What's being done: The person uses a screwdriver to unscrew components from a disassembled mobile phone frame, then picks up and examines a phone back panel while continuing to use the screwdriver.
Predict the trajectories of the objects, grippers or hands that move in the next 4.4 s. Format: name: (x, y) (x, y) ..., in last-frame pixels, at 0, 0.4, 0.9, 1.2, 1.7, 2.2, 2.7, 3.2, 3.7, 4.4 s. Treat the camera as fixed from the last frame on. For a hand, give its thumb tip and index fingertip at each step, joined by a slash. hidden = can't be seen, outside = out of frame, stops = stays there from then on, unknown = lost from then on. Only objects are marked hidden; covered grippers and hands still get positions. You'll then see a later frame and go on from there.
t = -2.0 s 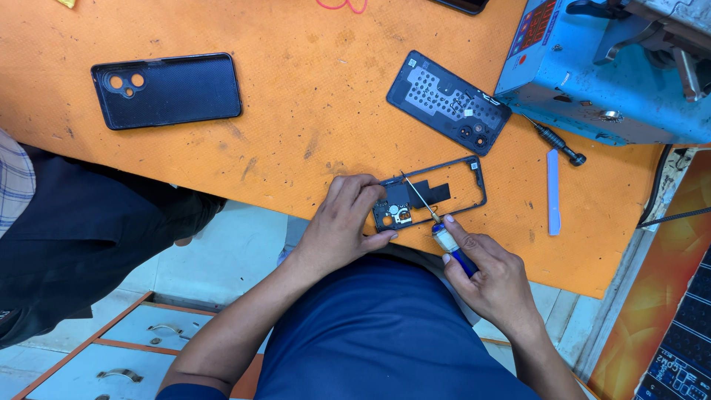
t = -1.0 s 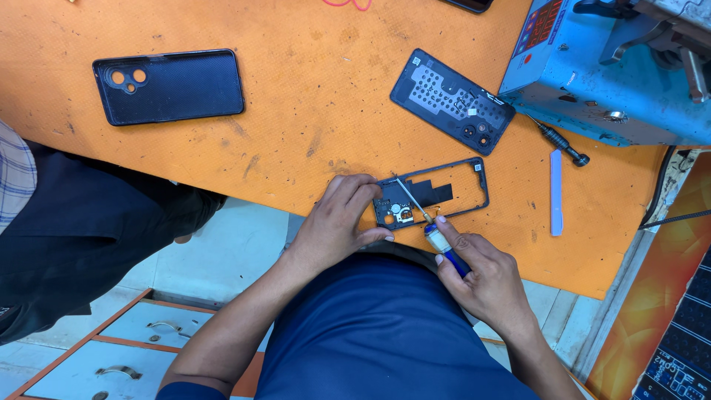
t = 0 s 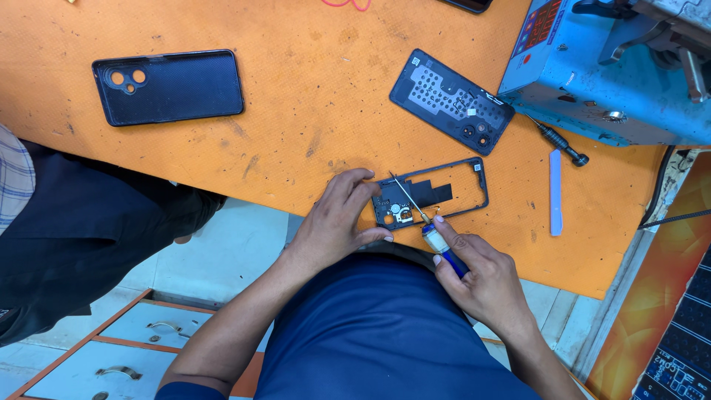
blue electric screwdriver with white band: (437, 241) (427, 242) (426, 243) (422, 246) (421, 246) (421, 247) (423, 249) (426, 251) (438, 290) (469, 252)
left hand: (388, 241)/(376, 190) (388, 242)/(375, 188) (388, 241)/(375, 186) (387, 239)/(374, 187) (389, 240)/(374, 186) (388, 239)/(372, 187) (388, 240)/(373, 189) (388, 238)/(373, 189) (375, 276)/(368, 268) (311, 257)/(316, 246)
right hand: (437, 258)/(435, 216) (428, 262)/(425, 219) (428, 262)/(424, 220) (426, 267)/(421, 223) (425, 266)/(420, 224) (426, 267)/(419, 224) (427, 267)/(421, 225) (430, 270)/(422, 229) (454, 310)/(426, 269) (472, 276)/(468, 231)

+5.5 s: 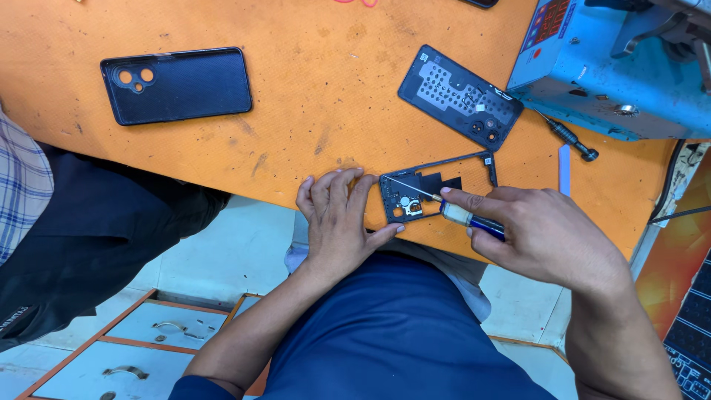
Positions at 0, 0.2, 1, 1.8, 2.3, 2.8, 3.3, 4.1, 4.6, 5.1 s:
blue electric screwdriver with white band: (457, 213) (455, 212) (432, 244) (427, 249) (431, 244) (432, 250) (429, 252) (431, 262) (436, 272) (433, 274)
right hand: (469, 236)/(439, 187) (469, 234)/(438, 189) (435, 265)/(431, 221) (431, 270)/(428, 226) (434, 266)/(434, 222) (434, 272)/(432, 228) (432, 275)/(429, 230) (433, 284)/(431, 237) (439, 297)/(434, 244) (435, 299)/(436, 250)

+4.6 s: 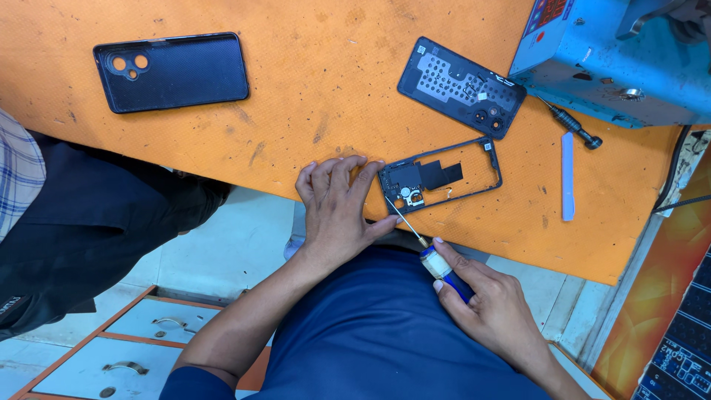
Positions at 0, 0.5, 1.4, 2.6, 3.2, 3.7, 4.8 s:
blue electric screwdriver with white band: (435, 262) (432, 265) (428, 260) (424, 249) (432, 265) (440, 274) (447, 278)
right hand: (438, 288)/(434, 234) (435, 289)/(435, 241) (431, 283)/(434, 235) (426, 271)/(428, 225) (433, 288)/(434, 241) (442, 300)/(437, 245) (451, 302)/(443, 251)

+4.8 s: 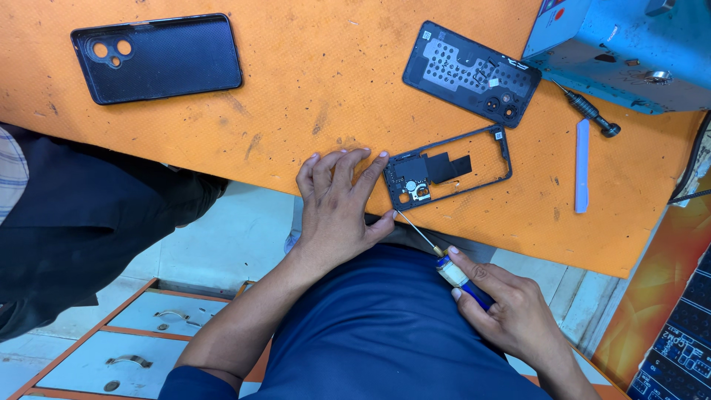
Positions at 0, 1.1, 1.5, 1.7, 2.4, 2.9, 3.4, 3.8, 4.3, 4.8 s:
blue electric screwdriver with white band: (452, 272) (446, 246) (445, 246) (445, 247) (447, 250) (449, 253) (451, 265) (465, 290) (471, 296) (515, 301)
left hand: (390, 219)/(384, 157) (391, 218)/(386, 154) (391, 218)/(386, 154) (391, 218)/(386, 154) (390, 218)/(387, 153) (379, 219)/(385, 152) (376, 245)/(400, 207) (375, 268)/(366, 263) (377, 267)/(366, 266) (312, 188)/(312, 193)
right hand: (456, 297)/(449, 244) (450, 266)/(444, 224) (451, 266)/(445, 226) (452, 266)/(445, 226) (455, 268)/(444, 230) (459, 272)/(443, 235) (463, 288)/(445, 251) (485, 317)/(454, 272) (489, 321)/(462, 277) (523, 321)/(510, 274)

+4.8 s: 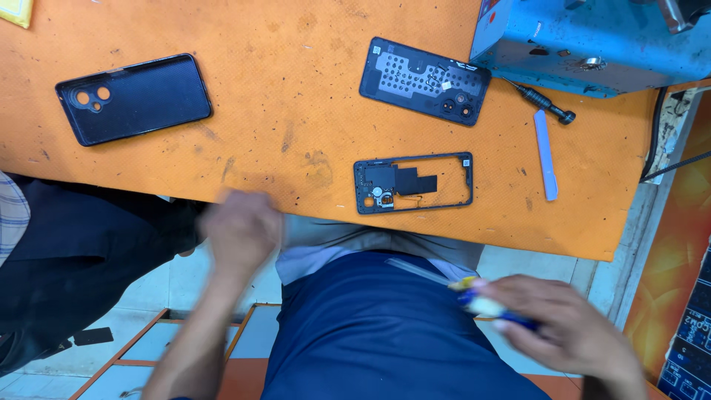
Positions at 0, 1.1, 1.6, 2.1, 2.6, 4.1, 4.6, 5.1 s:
blue electric screwdriver with white band: (482, 302) (512, 240) (517, 237) (514, 239) (511, 239) (535, 231) stops
black phone mid-frame: (413, 183) (404, 167) (276, 31) (258, 31) stops
dark phone back panel with dotted gray pad: (424, 81) (424, 81) (424, 81) (398, 90) (406, 69) (396, 77) (392, 78) (409, 105)
left hand: (281, 211)/(281, 216) (374, 210)/(355, 150) (328, 99)/(276, 34) (373, 125)/(364, 52) (371, 80)/(363, 57) (364, 119)/(388, 73) (346, 126)/(350, 59) (317, 102)/(326, 88)
right hand: (495, 321)/(473, 276) (502, 256)/(525, 217) (503, 251)/(528, 213) (498, 254)/(521, 216) (495, 251)/(518, 211) (428, 110)/(422, 94) (430, 106)/(427, 92) (448, 133)/(444, 120)

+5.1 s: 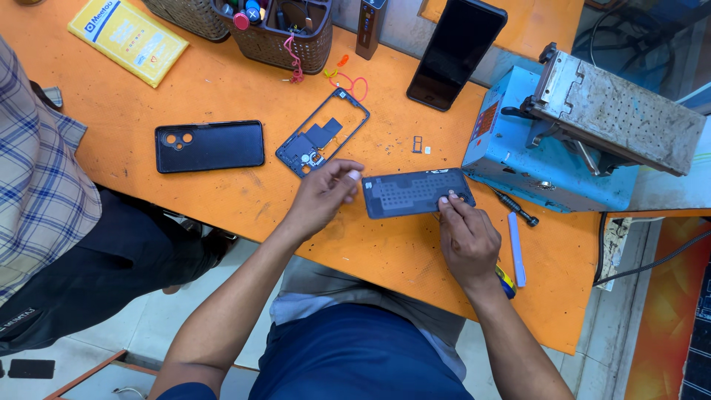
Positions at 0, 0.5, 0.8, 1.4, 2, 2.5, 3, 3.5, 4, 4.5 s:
blue electric screwdriver with white band: (505, 282) (505, 282) (505, 282) (481, 258) (399, 278) (394, 283) (396, 285) (398, 288) (400, 292) (405, 295)
dark phone back panel with dotted gray pad: (418, 192) (410, 209) (400, 227) (380, 170) (369, 161) (369, 158) (366, 154) (363, 153) (361, 147) (361, 147)
left hand: (359, 174)/(365, 169) (363, 181)/(380, 185) (389, 233)/(418, 232) (350, 153)/(409, 156) (328, 156)/(399, 145) (325, 158)/(400, 145) (321, 159)/(396, 140) (317, 157)/(395, 137) (316, 151)/(393, 132) (316, 149)/(392, 132)
right hand: (445, 209)/(442, 199) (441, 218)/(439, 209) (438, 229)/(442, 212) (465, 269)/(484, 243) (401, 299)/(407, 257) (396, 302)/(400, 263) (398, 307)/(401, 266) (401, 310)/(403, 268) (404, 313)/(405, 273) (408, 315)/(408, 274)

